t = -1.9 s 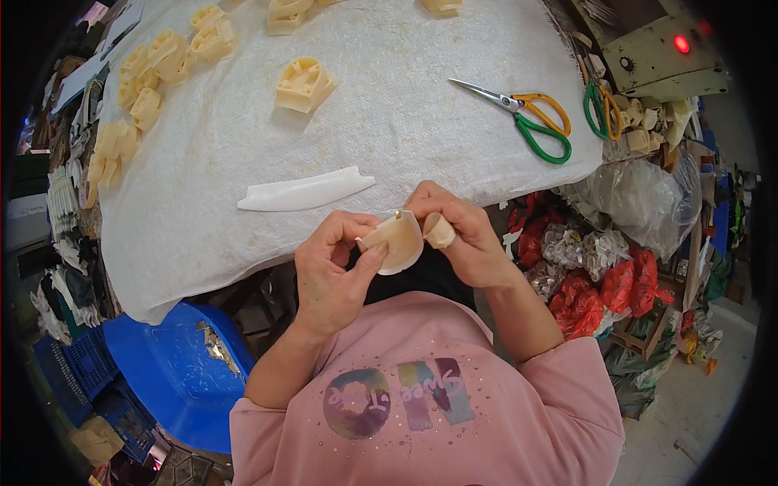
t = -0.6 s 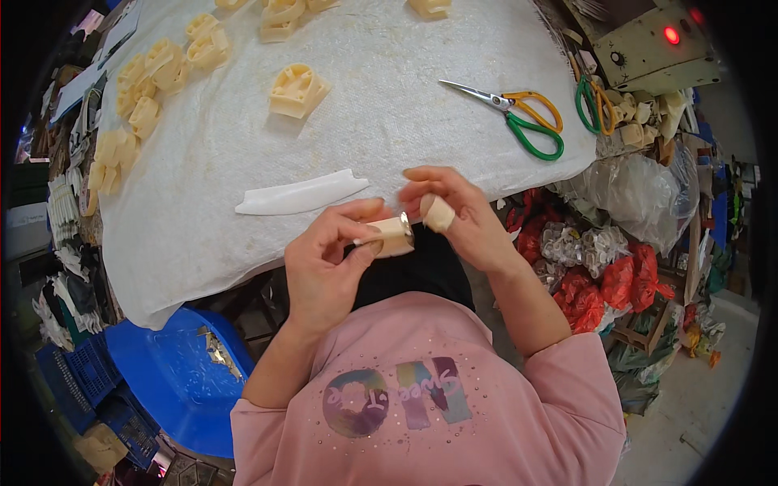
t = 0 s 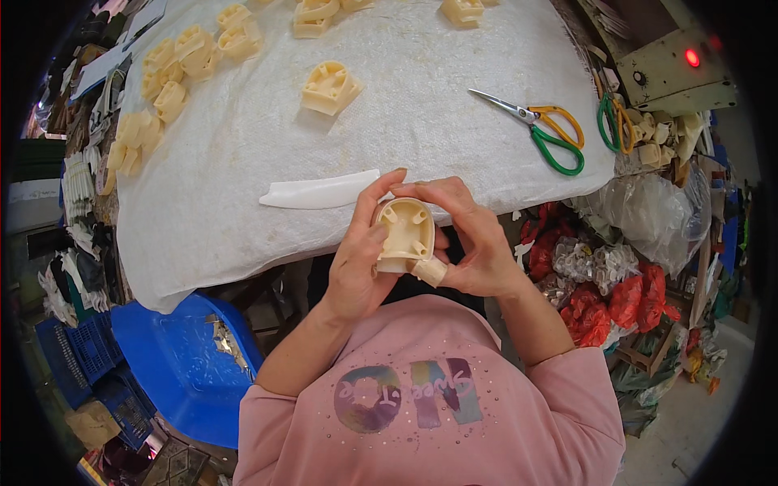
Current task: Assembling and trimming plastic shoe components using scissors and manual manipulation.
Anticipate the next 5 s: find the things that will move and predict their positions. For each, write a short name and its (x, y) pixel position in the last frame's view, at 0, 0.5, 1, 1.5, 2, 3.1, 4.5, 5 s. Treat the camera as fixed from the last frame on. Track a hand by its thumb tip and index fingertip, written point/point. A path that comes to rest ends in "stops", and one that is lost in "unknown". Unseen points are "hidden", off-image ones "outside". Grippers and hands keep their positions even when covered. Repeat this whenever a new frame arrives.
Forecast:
cream plastic shoe heel with metallic trim: (405, 234) (393, 257) (390, 255) (406, 266) (388, 244) (377, 231) (409, 245) (407, 234)
left hand: (385, 225)/(405, 174) (379, 220)/(403, 192) (342, 224)/(382, 180) (377, 235)/(385, 179) (352, 217)/(370, 184) (377, 249)/(356, 183) (398, 257)/(401, 207) (410, 247)/(399, 200)
right hand: (411, 262)/(411, 185) (399, 283)/(388, 216) (397, 282)/(396, 199) (401, 238)/(380, 236) (406, 239)/(385, 190) (406, 243)/(379, 192) (412, 217)/(411, 217) (423, 207)/(407, 192)

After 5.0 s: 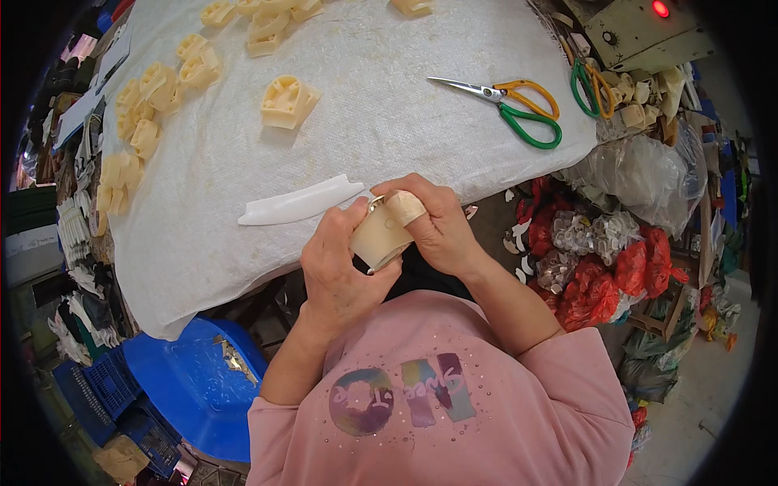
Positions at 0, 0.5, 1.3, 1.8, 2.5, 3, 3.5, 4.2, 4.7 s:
cream plastic shoe heel with metallic trim: (381, 234) (379, 223) (379, 207) (367, 215) (379, 211) (377, 211) (385, 213) (369, 209) (375, 212)
scissors with green and orange handles: (501, 98) (501, 98) (501, 98) (499, 98) (514, 179) (462, 265) (458, 269) (496, 238) (492, 239)
left hand: (388, 247)/(366, 203) (386, 239)/(365, 195) (399, 242)/(363, 178) (374, 250)/(349, 177) (391, 236)/(364, 181) (392, 235)/(365, 185) (397, 237)/(371, 188) (382, 238)/(357, 174) (387, 241)/(367, 180)
right hand: (392, 205)/(375, 193) (392, 207)/(375, 177) (395, 223)/(374, 174) (518, 131)/(511, 99) (497, 214)/(503, 154) (454, 303)/(443, 248) (444, 297)/(437, 251) (503, 261)/(498, 212) (512, 245)/(498, 212)

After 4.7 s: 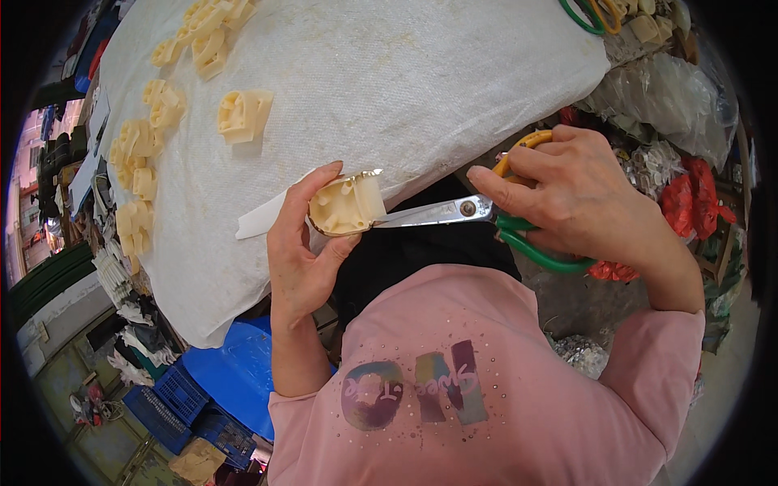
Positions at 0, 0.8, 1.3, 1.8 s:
cream plastic shoe heel with metallic trim: (346, 204) (362, 180) (380, 153) (377, 156)
scissors with green and orange handles: (486, 210) (529, 124) (545, 95) (523, 92)
left hand: (363, 233)/(333, 171) (381, 209)/(343, 152) (372, 187)/(359, 133) (370, 190)/(363, 134)
right hand: (517, 211)/(489, 175) (542, 174)/(520, 111) (525, 143)/(514, 61) (507, 134)/(496, 64)

